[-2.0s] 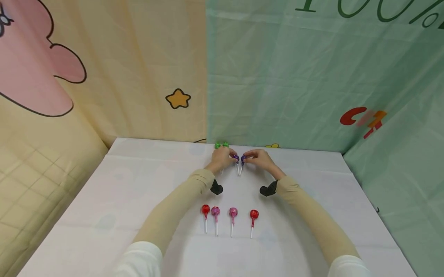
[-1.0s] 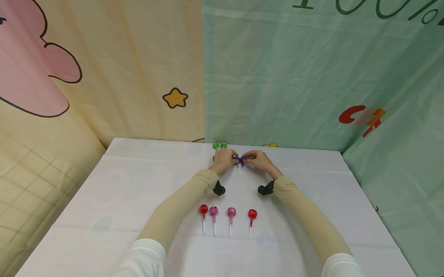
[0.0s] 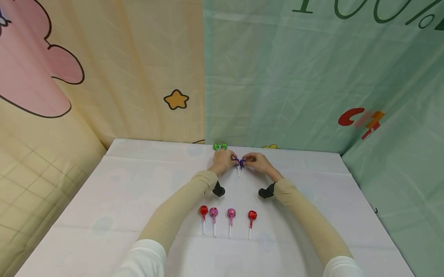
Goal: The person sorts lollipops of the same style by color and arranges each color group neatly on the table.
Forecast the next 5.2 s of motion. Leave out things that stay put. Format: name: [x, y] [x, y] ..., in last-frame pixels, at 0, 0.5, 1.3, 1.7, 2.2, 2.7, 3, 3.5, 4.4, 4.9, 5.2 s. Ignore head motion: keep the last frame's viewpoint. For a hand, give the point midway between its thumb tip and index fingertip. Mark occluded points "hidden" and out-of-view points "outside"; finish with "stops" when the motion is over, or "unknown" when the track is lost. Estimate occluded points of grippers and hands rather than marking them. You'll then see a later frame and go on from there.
left hand: [236, 160] [236, 160] [232, 157] [227, 162] [215, 176] [206, 195] [205, 203] [204, 212] stops
right hand: [242, 161] [242, 161] [251, 159] [253, 167] [253, 183] [253, 199] [252, 207] [251, 214] stops

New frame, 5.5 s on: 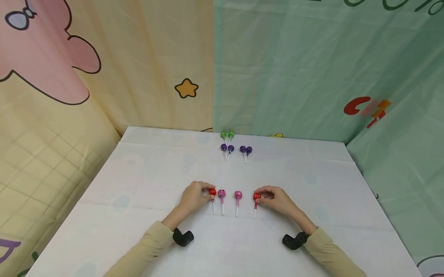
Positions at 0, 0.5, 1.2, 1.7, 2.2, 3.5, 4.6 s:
red lollipop: [212, 197] [213, 194] [215, 178] [218, 168] [224, 165] stops
red lollipop: [256, 202] [256, 199] [247, 181] [241, 174] [234, 166] stops
left hand: [213, 194] [212, 191] [213, 175] [216, 165] [223, 161] [223, 161] [219, 164]
right hand: [254, 198] [255, 195] [245, 178] [239, 171] [232, 163] [229, 161] [234, 164]

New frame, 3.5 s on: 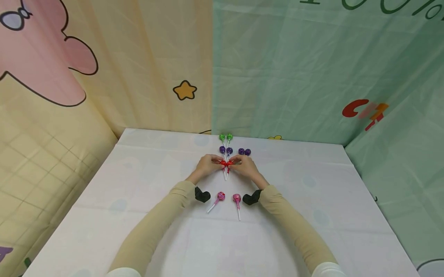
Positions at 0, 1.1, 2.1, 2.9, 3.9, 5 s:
pink lollipop: [218, 200] [218, 200] [218, 200] [220, 202] [221, 199] [224, 186]
pink lollipop: [237, 203] [237, 203] [237, 203] [238, 203] [236, 201] [231, 185]
left hand: [222, 163] [217, 167] [224, 191] [223, 199] [221, 195] [223, 183]
right hand: [228, 164] [233, 167] [236, 192] [236, 198] [236, 197] [230, 182]

